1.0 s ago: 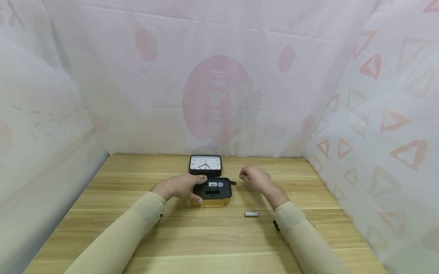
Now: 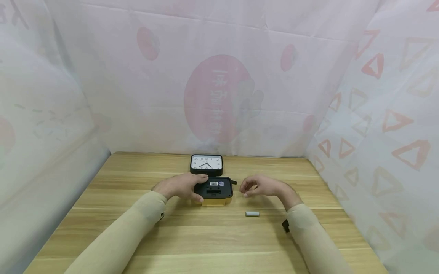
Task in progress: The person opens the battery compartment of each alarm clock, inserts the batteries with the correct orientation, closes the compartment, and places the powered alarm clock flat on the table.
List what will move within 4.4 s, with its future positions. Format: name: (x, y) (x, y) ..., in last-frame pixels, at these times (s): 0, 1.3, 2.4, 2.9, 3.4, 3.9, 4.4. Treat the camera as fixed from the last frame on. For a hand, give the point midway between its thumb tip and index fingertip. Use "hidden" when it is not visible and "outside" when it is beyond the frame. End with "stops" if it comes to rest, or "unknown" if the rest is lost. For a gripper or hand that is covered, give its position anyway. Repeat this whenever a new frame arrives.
gray AA battery: (252, 214) (252, 212) (250, 202) (240, 192) (230, 189) (222, 188) (218, 190)
right hand: (236, 193) (243, 210) (241, 202) (231, 193) (222, 190) (214, 189) (211, 191)

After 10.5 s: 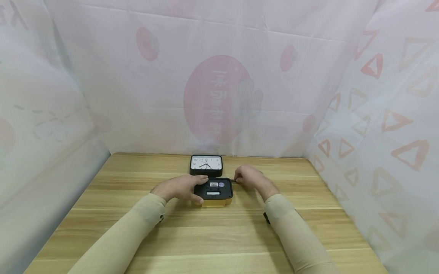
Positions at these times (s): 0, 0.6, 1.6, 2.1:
black battery cover: (234, 180) (235, 178) (227, 179) (223, 181)
right hand: (231, 180) (232, 178) (223, 179) (218, 182)

